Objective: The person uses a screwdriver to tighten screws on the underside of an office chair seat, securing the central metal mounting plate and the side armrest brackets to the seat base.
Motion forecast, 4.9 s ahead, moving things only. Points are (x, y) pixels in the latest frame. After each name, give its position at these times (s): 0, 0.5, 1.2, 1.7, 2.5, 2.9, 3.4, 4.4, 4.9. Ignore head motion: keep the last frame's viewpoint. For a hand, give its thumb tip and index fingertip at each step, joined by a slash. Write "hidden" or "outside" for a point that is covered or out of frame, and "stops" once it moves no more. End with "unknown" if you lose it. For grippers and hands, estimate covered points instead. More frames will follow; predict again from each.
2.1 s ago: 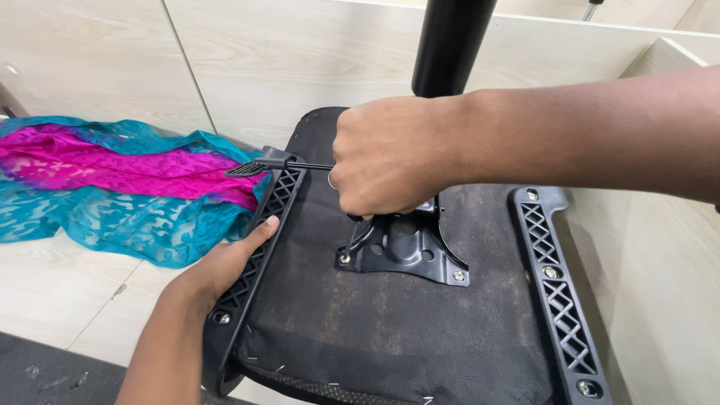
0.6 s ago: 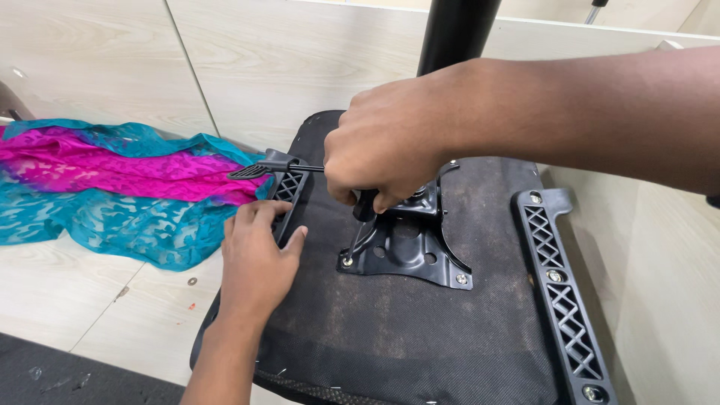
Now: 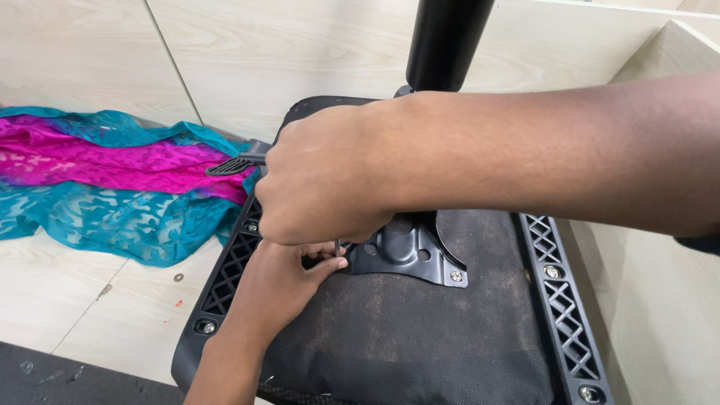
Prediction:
black-handled screwdriver: (335, 228) hidden hidden (312, 228) (222, 298) (224, 293) (222, 291) (155, 288) (146, 307)
left hand: (342, 266)/(331, 259) (344, 266)/(337, 258) (314, 275)/(318, 253) (220, 248)/(241, 265) (275, 257)/(257, 276) (270, 260)/(259, 272) (268, 260)/(266, 270) (266, 260)/(276, 274) (265, 258)/(269, 273)
right hand: (336, 222)/(339, 208) (329, 234)/(319, 212) (318, 250)/(312, 223) (310, 239)/(325, 213) (213, 312)/(241, 290) (228, 297)/(253, 278) (221, 295)/(251, 278) (159, 312)/(144, 309) (133, 330)/(126, 299)

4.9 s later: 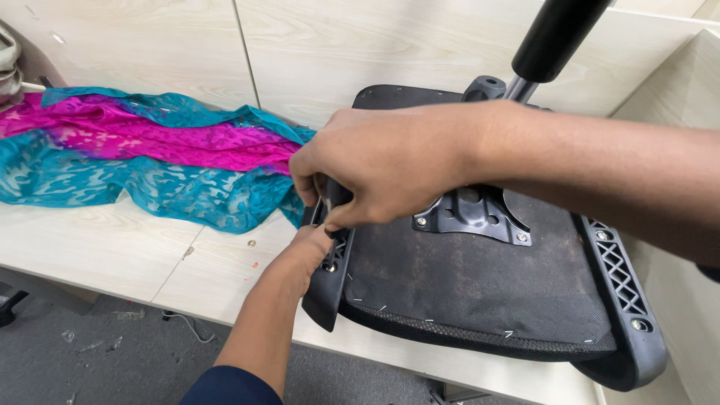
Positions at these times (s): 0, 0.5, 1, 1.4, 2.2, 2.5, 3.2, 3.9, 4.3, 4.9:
black-handled screwdriver: (336, 209) (347, 209) (342, 224) (340, 235) (349, 231) (336, 237) (338, 232) (334, 246) (324, 243) (332, 252)
left hand: (343, 217)/(335, 235) (344, 216)/(331, 236) (351, 211)/(337, 237) (348, 207)/(355, 237) (348, 203)/(352, 236) (349, 202)/(351, 240) (362, 209)/(342, 238) (364, 213)/(354, 253) (361, 211)/(356, 241) (365, 215)/(356, 249)
right hand: (332, 223)/(317, 205) (362, 213)/(363, 206) (367, 231)/(374, 195) (353, 213)/(359, 204) (372, 223)/(359, 204) (350, 225)/(358, 201) (360, 224)/(380, 225) (358, 216)/(354, 208) (331, 237)/(364, 240) (355, 233)/(340, 226)

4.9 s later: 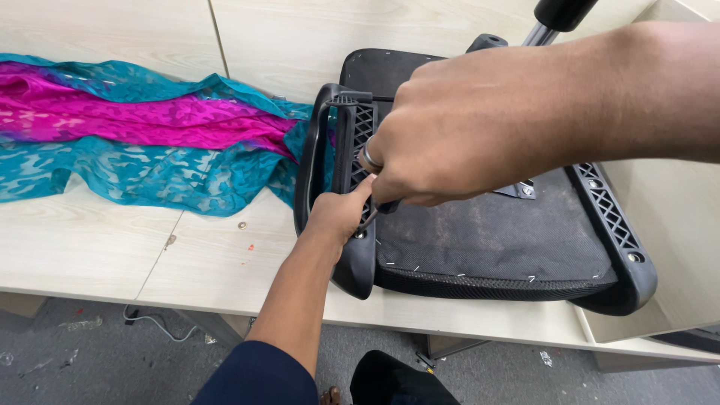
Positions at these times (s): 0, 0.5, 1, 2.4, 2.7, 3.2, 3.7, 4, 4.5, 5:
black-handled screwdriver: (387, 206) (384, 208) (388, 194) (394, 193) (396, 204) (393, 204) (400, 196) (405, 193) (417, 171) (414, 117)
left hand: (373, 179)/(358, 217) (373, 174)/(357, 208) (377, 175)/(358, 211) (378, 174)/(356, 207) (379, 172)/(359, 204) (378, 174)/(334, 204) (382, 172)/(334, 202) (377, 172)/(347, 204) (368, 174)/(344, 202) (378, 160)/(336, 178)
right hand: (414, 183)/(391, 179) (409, 202)/(439, 197) (424, 181)/(415, 172) (418, 191)/(417, 166) (427, 177)/(384, 174) (409, 207)/(429, 175) (417, 198)/(462, 198) (412, 189)/(435, 189) (439, 168)/(441, 155) (431, 121)/(428, 105)

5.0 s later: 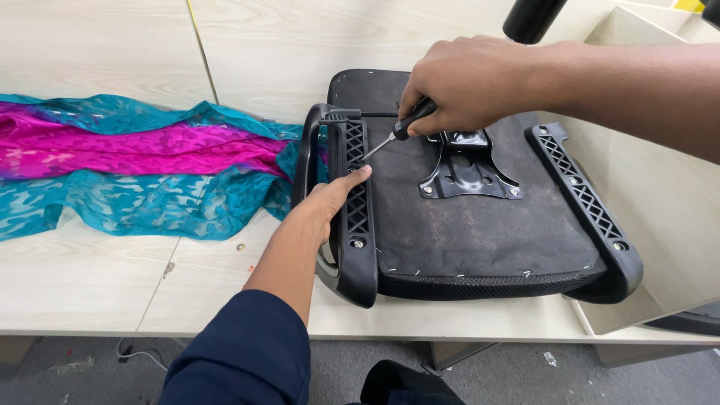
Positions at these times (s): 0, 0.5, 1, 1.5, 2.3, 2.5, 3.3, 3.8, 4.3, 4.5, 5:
black-handled screwdriver: (402, 128) (391, 132) (365, 120) (373, 112) (369, 93) (360, 91) (362, 93) (365, 94) (364, 95) (366, 87) (372, 89)
left hand: (371, 171)/(331, 193) (367, 170)/(342, 192) (365, 169)/(353, 188) (366, 171)/(356, 190) (367, 169)/(357, 187) (367, 170)/(357, 187) (369, 170)/(350, 191) (367, 168)/(354, 192) (370, 169)/(355, 192) (368, 171)/(361, 196) (371, 167)/(361, 191)
right hand: (418, 130)/(414, 116) (405, 133)/(402, 123) (369, 127)/(364, 104) (388, 96)/(377, 81) (375, 61)/(347, 43) (345, 56)/(333, 46) (344, 59)/(338, 36) (370, 66)/(356, 47) (360, 75)/(356, 52) (366, 47)/(343, 27) (367, 62)/(365, 43)

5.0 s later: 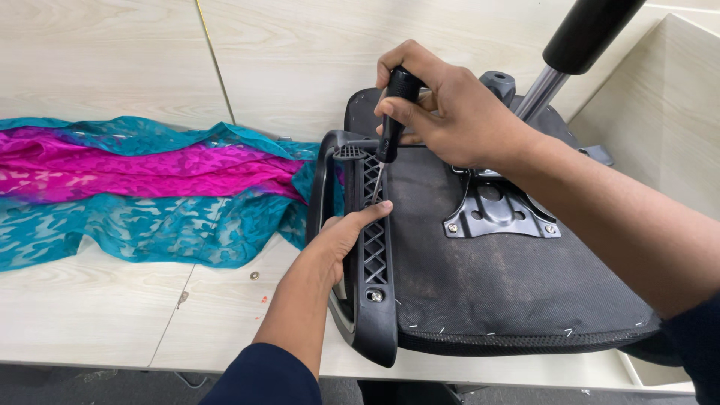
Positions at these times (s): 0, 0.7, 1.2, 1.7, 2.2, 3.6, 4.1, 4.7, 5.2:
black-handled screwdriver: (390, 135) (386, 139) (383, 139) (387, 136) (381, 140) (396, 138) (426, 140) (456, 105) (457, 83)
left hand: (389, 206)/(379, 225) (391, 209)/(374, 227) (389, 208)/(376, 226) (387, 207)/(377, 224) (387, 207)/(376, 224) (389, 211)/(374, 221) (385, 210)/(378, 225) (385, 169)/(374, 189) (386, 153)/(359, 169)
right hand: (385, 106)/(383, 85) (375, 115)/(372, 88) (381, 106)/(361, 78) (371, 100)/(379, 90) (370, 103)/(361, 89) (387, 114)/(402, 83) (434, 107)/(446, 89) (465, 68)/(477, 48) (474, 39)/(480, 25)

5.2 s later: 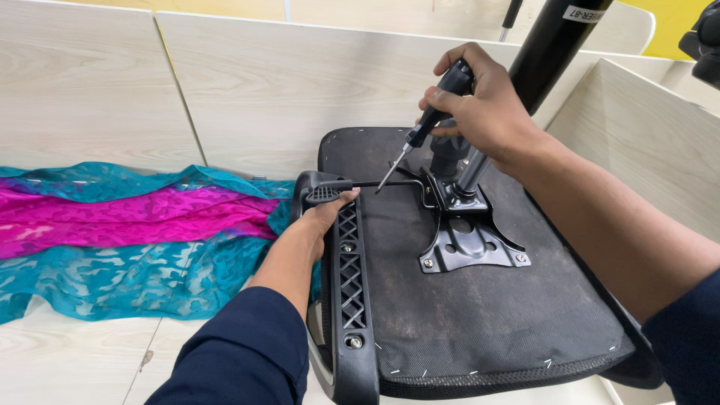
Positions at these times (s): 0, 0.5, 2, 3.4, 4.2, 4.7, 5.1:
black-handled screwdriver: (422, 128) (383, 120) (375, 129) (386, 107) (393, 229) (376, 250) (376, 250)
left hand: (359, 191)/(332, 205) (355, 191)/(346, 203) (355, 192)/(347, 207) (352, 200)/(324, 215) (391, 231)/(363, 238) (382, 241)/(358, 223) (383, 242)/(360, 239)
right hand: (434, 90)/(439, 76) (388, 97)/(397, 81) (374, 105)/(385, 91) (392, 79)/(403, 65) (389, 265)/(408, 259) (470, 165)/(520, 162) (474, 114)/(472, 139)

